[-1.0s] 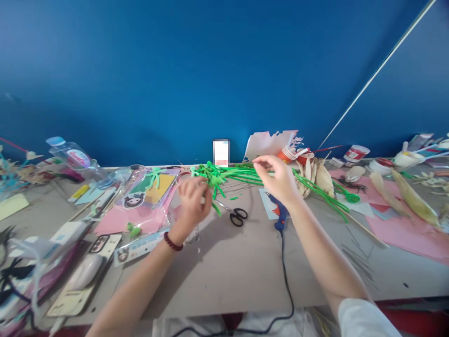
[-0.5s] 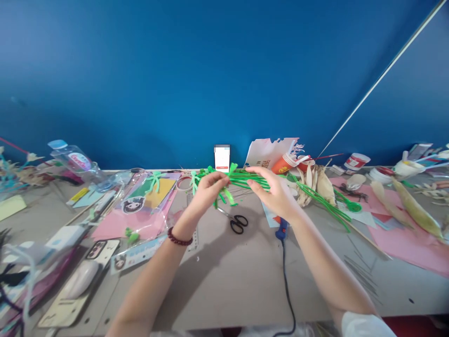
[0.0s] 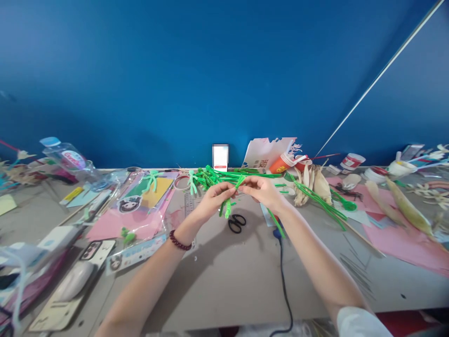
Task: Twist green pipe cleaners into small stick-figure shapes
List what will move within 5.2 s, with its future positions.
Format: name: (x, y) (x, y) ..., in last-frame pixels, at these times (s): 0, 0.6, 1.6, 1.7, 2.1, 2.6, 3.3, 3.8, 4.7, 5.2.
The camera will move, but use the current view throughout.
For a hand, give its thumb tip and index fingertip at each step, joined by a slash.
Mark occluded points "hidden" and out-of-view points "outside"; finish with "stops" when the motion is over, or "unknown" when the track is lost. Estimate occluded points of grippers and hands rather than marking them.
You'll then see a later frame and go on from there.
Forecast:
green pipe cleaner stick figure: (230, 198) (230, 193) (228, 196) (228, 196) (231, 203) (233, 216) (230, 197) (228, 205) (231, 191) (229, 204)
left hand: (237, 189)/(236, 197) (229, 189)/(237, 192) (234, 189)/(233, 193) (234, 189)/(233, 190) (233, 192)/(231, 199) (236, 201)/(237, 209) (235, 192)/(231, 191) (234, 193)/(233, 199) (232, 193)/(232, 193) (235, 194)/(234, 203)
right hand: (239, 188)/(238, 187) (239, 183)/(243, 187) (237, 185)/(238, 189) (236, 185)/(237, 188) (235, 187)/(234, 192) (238, 195)/(239, 198) (237, 184)/(236, 187) (234, 187)/(234, 194) (235, 186)/(235, 190) (234, 188)/(231, 192)

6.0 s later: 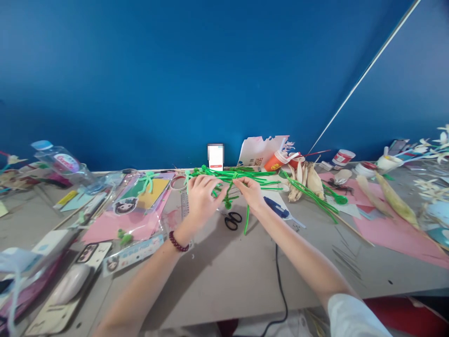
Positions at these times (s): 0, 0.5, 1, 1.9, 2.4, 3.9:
green pipe cleaner stick figure: (228, 192) (226, 199) (222, 204) (224, 188) (220, 207) (221, 205)
left hand: (225, 187)/(224, 184) (229, 189)/(227, 196) (229, 193)/(229, 202) (229, 189)/(227, 193) (227, 191)/(227, 200) (227, 186)/(228, 201)
right hand: (234, 180)/(235, 185) (229, 183)/(230, 186) (228, 184)/(229, 194) (228, 184)/(229, 188) (228, 186)/(228, 194) (229, 185)/(230, 195)

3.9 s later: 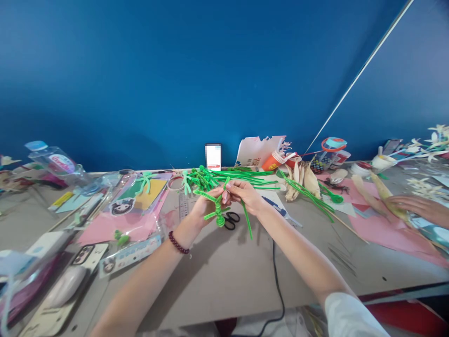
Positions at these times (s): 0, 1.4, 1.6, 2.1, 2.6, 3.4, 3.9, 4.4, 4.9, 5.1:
green pipe cleaner stick figure: (218, 205) (216, 207) (217, 208) (231, 187) (218, 205) (221, 197) (223, 190) (218, 218) (224, 195) (224, 200)
left hand: (225, 186)/(225, 201) (225, 190)/(224, 203) (225, 188)/(226, 202) (226, 194)/(227, 190) (226, 191)/(224, 201) (221, 202)/(225, 202) (232, 191)/(226, 197) (220, 201)/(220, 212) (201, 176)/(202, 175) (220, 194)/(217, 193)
right hand: (226, 184)/(227, 195) (226, 185)/(228, 194) (226, 185)/(229, 192) (226, 184)/(231, 190) (224, 186)/(227, 192) (222, 193)/(226, 196) (227, 185)/(231, 190) (222, 194)/(223, 201) (229, 181)/(233, 187) (228, 182)/(232, 189)

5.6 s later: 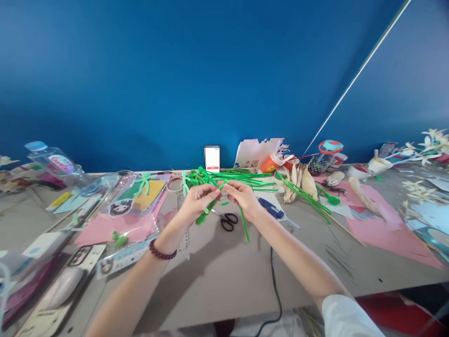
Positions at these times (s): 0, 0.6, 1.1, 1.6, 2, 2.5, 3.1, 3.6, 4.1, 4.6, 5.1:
green pipe cleaner stick figure: (212, 203) (219, 205) (222, 202) (215, 212) (217, 201) (223, 196) (218, 202) (215, 210) (222, 204) (210, 207) (214, 207)
left hand: (220, 191)/(220, 198) (213, 185)/(219, 193) (222, 197)/(219, 201) (222, 192)/(218, 207) (200, 178)/(212, 185) (202, 188)/(212, 178) (220, 192)/(220, 199) (219, 191)/(221, 198) (221, 197)/(221, 196) (222, 194)/(220, 203) (212, 184)/(219, 197)
right hand: (224, 185)/(220, 187) (225, 185)/(230, 191) (222, 187)/(226, 195) (224, 189)/(224, 196) (225, 185)/(230, 191) (228, 182)/(232, 189) (221, 188)/(223, 191) (222, 189)/(225, 194) (224, 186)/(230, 196) (221, 191)/(221, 192) (224, 189)/(229, 194)

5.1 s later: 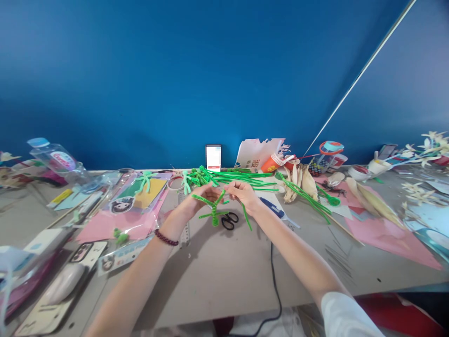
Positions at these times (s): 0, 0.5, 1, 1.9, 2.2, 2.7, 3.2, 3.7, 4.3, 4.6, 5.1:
green pipe cleaner stick figure: (215, 206) (218, 203) (212, 206) (216, 202) (220, 209) (214, 211) (219, 202) (220, 197) (214, 212) (215, 209) (218, 206)
left hand: (214, 183)/(221, 196) (224, 195)/(221, 192) (223, 189)/(221, 200) (222, 192)/(220, 190) (219, 193)/(219, 198) (223, 193)/(221, 203) (199, 172)/(208, 177) (223, 193)/(221, 202) (225, 192)/(225, 201) (224, 198)/(221, 199) (215, 196)/(220, 199)
right hand: (225, 188)/(230, 193) (225, 185)/(232, 194) (226, 186)/(224, 188) (225, 185)/(230, 192) (222, 188)/(224, 193) (223, 189)/(221, 191) (228, 182)/(229, 187) (224, 186)/(224, 190) stops

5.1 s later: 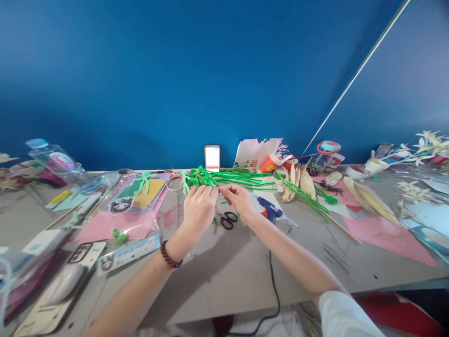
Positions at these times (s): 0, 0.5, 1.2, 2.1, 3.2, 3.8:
green pipe cleaner stick figure: (217, 206) (208, 214) (215, 199) (212, 215) (213, 211) (211, 215)
left hand: (214, 195)/(219, 199) (221, 194)/(219, 203) (205, 177)/(208, 181) (223, 193)/(222, 204) (218, 191)/(218, 201) (222, 191)/(221, 201)

